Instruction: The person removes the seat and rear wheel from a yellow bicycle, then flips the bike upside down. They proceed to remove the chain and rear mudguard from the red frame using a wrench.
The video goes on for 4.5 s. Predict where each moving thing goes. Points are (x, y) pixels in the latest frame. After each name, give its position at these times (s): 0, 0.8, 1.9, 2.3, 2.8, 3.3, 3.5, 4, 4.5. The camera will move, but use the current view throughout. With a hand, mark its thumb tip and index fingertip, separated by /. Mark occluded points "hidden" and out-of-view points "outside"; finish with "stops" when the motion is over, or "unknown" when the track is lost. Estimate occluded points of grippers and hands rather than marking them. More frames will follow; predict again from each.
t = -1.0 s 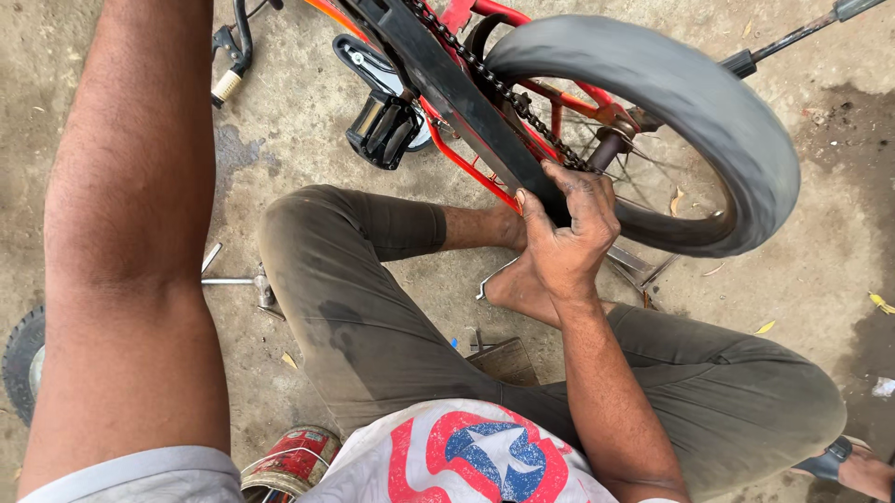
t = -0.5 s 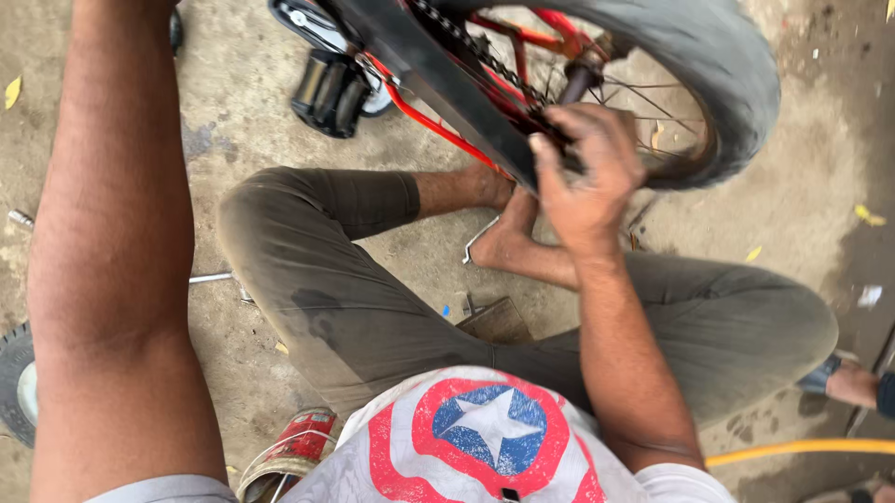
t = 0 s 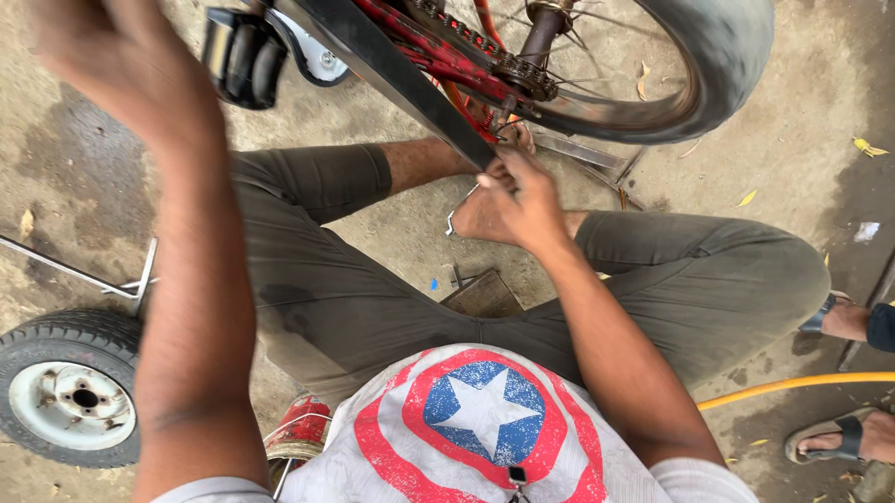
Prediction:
black chain guard: (392, 73) (431, 110) (423, 96) (460, 89) (443, 90) (385, 101) (372, 97) outside outside
silver offset ring wrench: (463, 204) (463, 204) (463, 204) (463, 204) (463, 204) (463, 204) (463, 204) (476, 187) (482, 170)
left hand: outside/(176, 14) (413, 144)/(403, 119) (401, 118)/(425, 96) (426, 105)/(433, 83) (406, 94)/(403, 79) (361, 96)/(353, 71) (356, 85)/(336, 76) (461, 150)/(445, 143) (467, 148)/(450, 139)
right hand: (487, 173)/(493, 146) (538, 175)/(547, 173) (481, 144)/(500, 136) (473, 162)/(491, 141) (472, 161)/(490, 135) (484, 154)/(498, 135) (507, 142)/(520, 120) (471, 215)/(476, 208) (481, 182)/(488, 180)

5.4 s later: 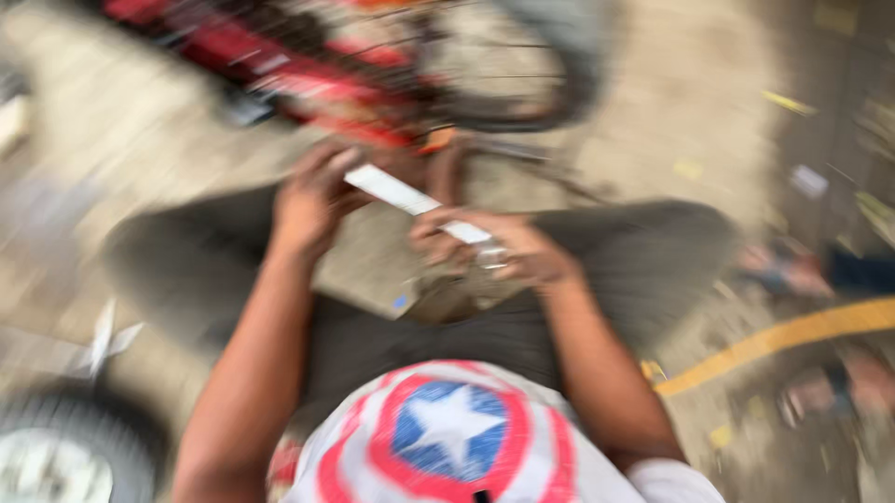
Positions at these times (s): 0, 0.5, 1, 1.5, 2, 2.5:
silver offset ring wrench: (420, 205) (418, 200) (447, 213) (467, 160) (496, 157) (497, 162)
left hand: (347, 158)/(357, 155) (386, 167)/(395, 158) (411, 206)/(419, 185) (412, 146)/(419, 136) (418, 105)/(431, 129) (422, 108)/(435, 134)
right hand: (493, 271)/(433, 221) (446, 234)/(451, 230) (482, 221)/(476, 214) (465, 167)/(462, 152) (543, 177)/(545, 158) (677, 170)/(592, 138)

